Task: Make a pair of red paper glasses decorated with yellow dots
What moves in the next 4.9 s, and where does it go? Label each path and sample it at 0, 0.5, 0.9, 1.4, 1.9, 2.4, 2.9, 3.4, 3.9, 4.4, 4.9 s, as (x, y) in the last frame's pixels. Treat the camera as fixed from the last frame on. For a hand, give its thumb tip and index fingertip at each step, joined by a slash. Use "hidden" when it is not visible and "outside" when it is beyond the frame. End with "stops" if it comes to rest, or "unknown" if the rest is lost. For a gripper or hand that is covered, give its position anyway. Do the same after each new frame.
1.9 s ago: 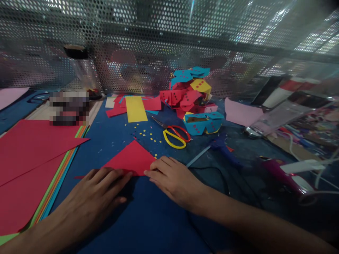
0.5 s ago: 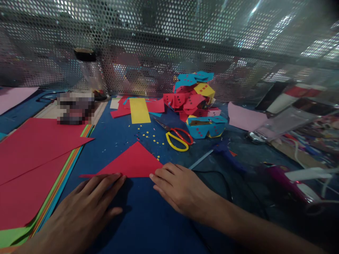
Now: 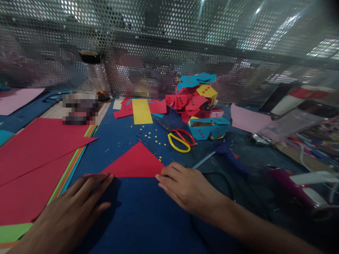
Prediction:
folded red paper triangle: (139, 163) (138, 163) (138, 163) (139, 163) (138, 163) (139, 161) (133, 160) (139, 144) (148, 170) (141, 172) (140, 196)
left hand: (107, 201)/(114, 179) (91, 190)/(111, 180) (91, 185)/(112, 180) (102, 182)/(108, 185) (106, 178)/(108, 183) (107, 176)/(109, 179) (120, 185)/(126, 183) (149, 162)/(145, 173) (142, 177)/(138, 176) (134, 164)/(137, 163) (137, 177)/(139, 178)
right hand: (161, 183)/(158, 180) (165, 178)/(162, 180) (165, 177)/(165, 180) (165, 176)/(164, 179) (165, 176)/(164, 178) (166, 171)/(165, 176) (172, 165)/(171, 168) (164, 180)/(162, 178) (175, 157)/(170, 145) (177, 164)/(165, 162) (163, 168)/(159, 163)

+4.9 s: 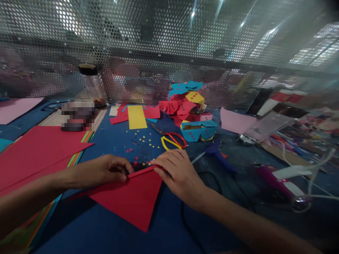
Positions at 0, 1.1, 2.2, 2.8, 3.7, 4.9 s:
folded red paper triangle: (133, 195) (138, 189) (136, 188) (138, 181) stops
left hand: (131, 177)/(133, 179) (127, 169)/(132, 173) (131, 203)/(136, 184) (129, 185)/(133, 184) (127, 202)/(138, 185) (129, 208)/(137, 187)
right hand: (156, 168)/(151, 164) (155, 168)/(155, 170) (139, 216)/(142, 194) (144, 190)/(145, 187) (145, 190)/(140, 183) (145, 188)/(142, 182)

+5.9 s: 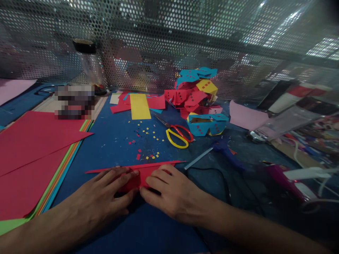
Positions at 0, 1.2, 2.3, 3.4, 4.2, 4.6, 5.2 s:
folded red paper triangle: (141, 177) (141, 177) (142, 179) (143, 178) (140, 185) (139, 188) (140, 185)
left hand: (125, 198)/(139, 188) (138, 183)/(136, 189) (126, 183)/(136, 186) (122, 184)/(138, 186) (137, 173)/(138, 168) (138, 178)/(139, 176) (138, 179)/(135, 175)
right hand: (149, 194)/(143, 191) (148, 187)/(148, 184) (163, 188)/(148, 184) (154, 164)/(154, 164) (152, 170)/(151, 166) (152, 169)/(153, 171) (155, 163)/(158, 164)

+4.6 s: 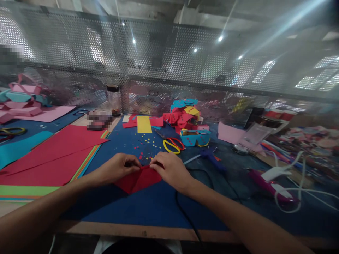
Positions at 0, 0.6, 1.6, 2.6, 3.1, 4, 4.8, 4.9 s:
left hand: (140, 168)/(141, 170) (140, 166)/(138, 166) (143, 172)/(140, 170) (140, 169)/(141, 172) (135, 163)/(139, 167) (134, 167)/(138, 169) stops
right hand: (150, 165)/(151, 166) (153, 160)/(155, 162) (153, 159)/(154, 159) (149, 165)/(150, 165) (148, 167)/(149, 167) (148, 169)/(148, 168) stops

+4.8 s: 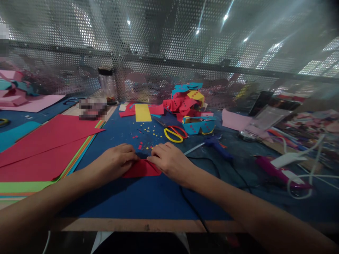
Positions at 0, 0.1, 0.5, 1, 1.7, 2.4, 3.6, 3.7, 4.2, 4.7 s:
left hand: (132, 158)/(138, 163) (131, 159)/(138, 164) (130, 158)/(138, 163) (132, 157)/(138, 161) (132, 157)/(136, 160) (135, 158)/(139, 160) (138, 168)/(142, 167) (139, 169)/(141, 167) (140, 169)/(140, 167) (142, 167)/(141, 166)
right hand: (151, 161)/(150, 160) (151, 161)/(150, 160) (154, 160)/(150, 161) (155, 158)/(156, 159) (157, 155)/(156, 158) (158, 152)/(156, 154) (156, 153)/(154, 155) (156, 154)/(154, 155) (156, 154)/(154, 156) (148, 163)/(144, 161)

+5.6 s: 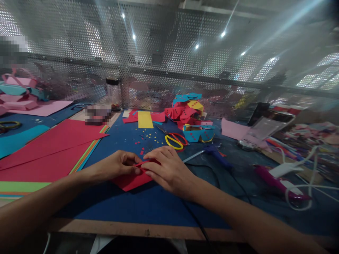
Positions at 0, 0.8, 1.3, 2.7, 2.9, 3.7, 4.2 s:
folded red paper triangle: (138, 177) (142, 179) (140, 160) (143, 165) (143, 167) stops
left hand: (146, 172)/(143, 170) (147, 172)/(146, 174) (143, 158)/(139, 158) (146, 159)/(141, 162) (147, 162)/(142, 162) (147, 163)/(141, 164) (147, 163)/(139, 164)
right hand: (147, 172)/(142, 167) (148, 165)/(151, 167) (160, 148)/(161, 142) (147, 158)/(154, 164) (147, 159)/(154, 166) (146, 161)/(148, 166) (146, 159)/(151, 168)

